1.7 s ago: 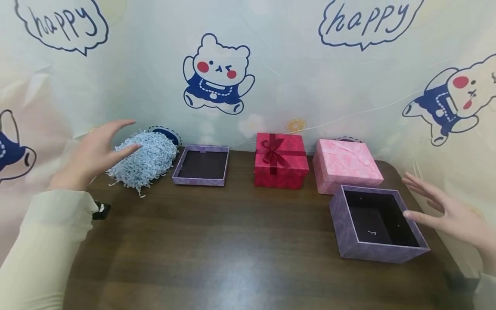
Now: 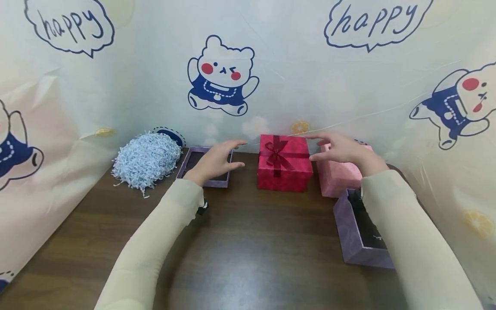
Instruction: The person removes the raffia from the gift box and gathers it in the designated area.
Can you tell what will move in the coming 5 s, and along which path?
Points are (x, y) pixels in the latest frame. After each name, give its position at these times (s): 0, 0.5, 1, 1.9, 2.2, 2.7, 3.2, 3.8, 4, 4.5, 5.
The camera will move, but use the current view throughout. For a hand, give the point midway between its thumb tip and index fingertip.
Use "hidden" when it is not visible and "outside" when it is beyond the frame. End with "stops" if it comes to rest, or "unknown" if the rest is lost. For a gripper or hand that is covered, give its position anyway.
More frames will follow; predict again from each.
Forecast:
red gift box lid with bow: (285, 156) (285, 156) (285, 156) (281, 155) (283, 155) (285, 150) (285, 144) (285, 134) (283, 133) (278, 134) (270, 143)
left hand: (239, 155) (246, 161) (251, 163) (253, 164) (255, 163) (256, 159) (256, 152) (255, 145) (253, 143) (245, 141) (233, 144)
right hand: (300, 148) (290, 154) (291, 161) (293, 163) (295, 161) (295, 157) (296, 152) (298, 145) (296, 144) (297, 143) (294, 150)

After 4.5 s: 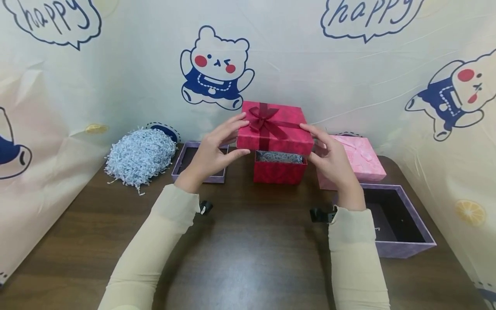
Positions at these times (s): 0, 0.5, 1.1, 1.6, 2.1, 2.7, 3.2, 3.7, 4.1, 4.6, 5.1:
red gift box lid with bow: (274, 128) (267, 138) (259, 140) (241, 153) (223, 172) (214, 194) (210, 200) (204, 206) (202, 207) (197, 209) (207, 211)
left hand: (241, 137) (229, 139) (218, 136) (198, 143) (176, 153) (165, 174) (161, 180) (162, 186) (163, 190) (161, 191) (160, 180)
right hand: (294, 138) (290, 145) (282, 148) (263, 152) (240, 168) (226, 182) (217, 179) (213, 188) (213, 191) (211, 195) (222, 189)

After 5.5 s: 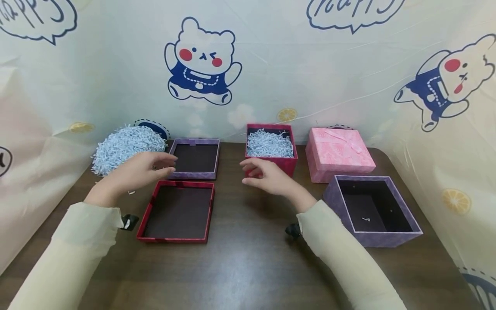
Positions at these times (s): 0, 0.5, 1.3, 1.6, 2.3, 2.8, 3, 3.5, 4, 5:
clump of light blue raffia: (270, 144) (270, 144) (270, 144) (270, 144) (257, 144) (255, 145) (254, 145) (253, 145) (252, 144) (259, 140)
left hand: (168, 166) (206, 149) (240, 147) stops
right hand: (233, 173) (259, 143) (257, 140) (251, 141) (250, 146) (251, 148) (250, 149) (250, 149) (247, 149) (258, 135)

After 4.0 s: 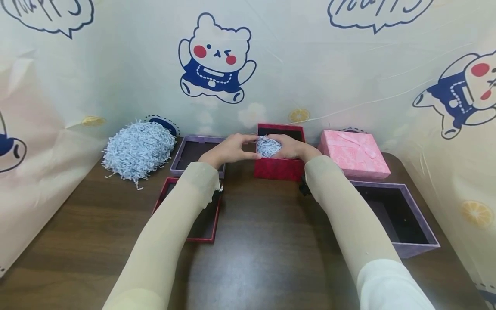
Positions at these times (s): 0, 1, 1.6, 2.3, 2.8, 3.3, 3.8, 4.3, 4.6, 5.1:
clump of light blue raffia: (270, 146) (277, 141) (280, 136) (284, 129) (293, 125) (303, 120) (312, 123) (315, 142) (309, 160) (292, 178)
right hand: (258, 149) (270, 136) (276, 128) (280, 118) (288, 113) (300, 108) (311, 113) (315, 134) (308, 149) (286, 168)

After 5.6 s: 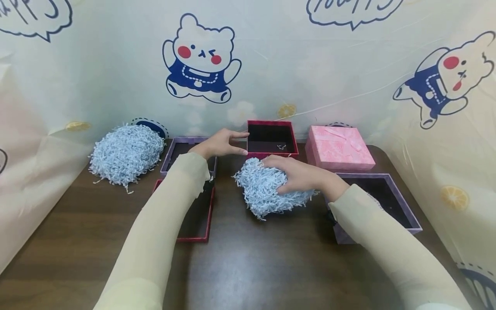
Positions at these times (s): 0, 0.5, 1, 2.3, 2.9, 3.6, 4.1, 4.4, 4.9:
clump of light blue raffia: (270, 187) (269, 188) (269, 189) (283, 195) stops
left hand: (241, 143) (242, 143) (242, 143) (256, 127) (288, 133) (311, 152) stops
right hand: (260, 180) (259, 180) (259, 181) (291, 153) (353, 133) (355, 147) stops

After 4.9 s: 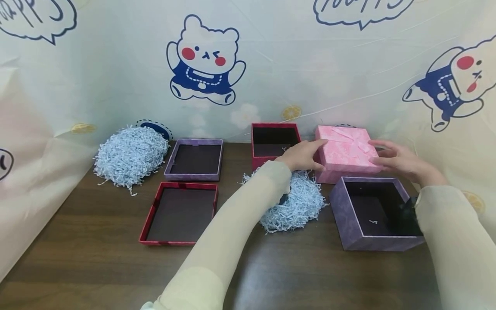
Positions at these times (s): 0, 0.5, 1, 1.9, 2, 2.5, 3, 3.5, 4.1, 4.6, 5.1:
pink gift box lid: (350, 149) (352, 144) (358, 137) (344, 127) (342, 127) (337, 128) (331, 131) (322, 140) (286, 169) (270, 187) (263, 208)
left hand: (321, 155) (322, 151) (322, 143) (302, 127) (300, 127) (293, 125) (282, 124) (268, 128) (241, 147) (228, 157) (221, 179)
right hand: (362, 152) (368, 147) (376, 138) (365, 133) (363, 134) (358, 140) (348, 133) (341, 139) (317, 165) (299, 174) (291, 187)

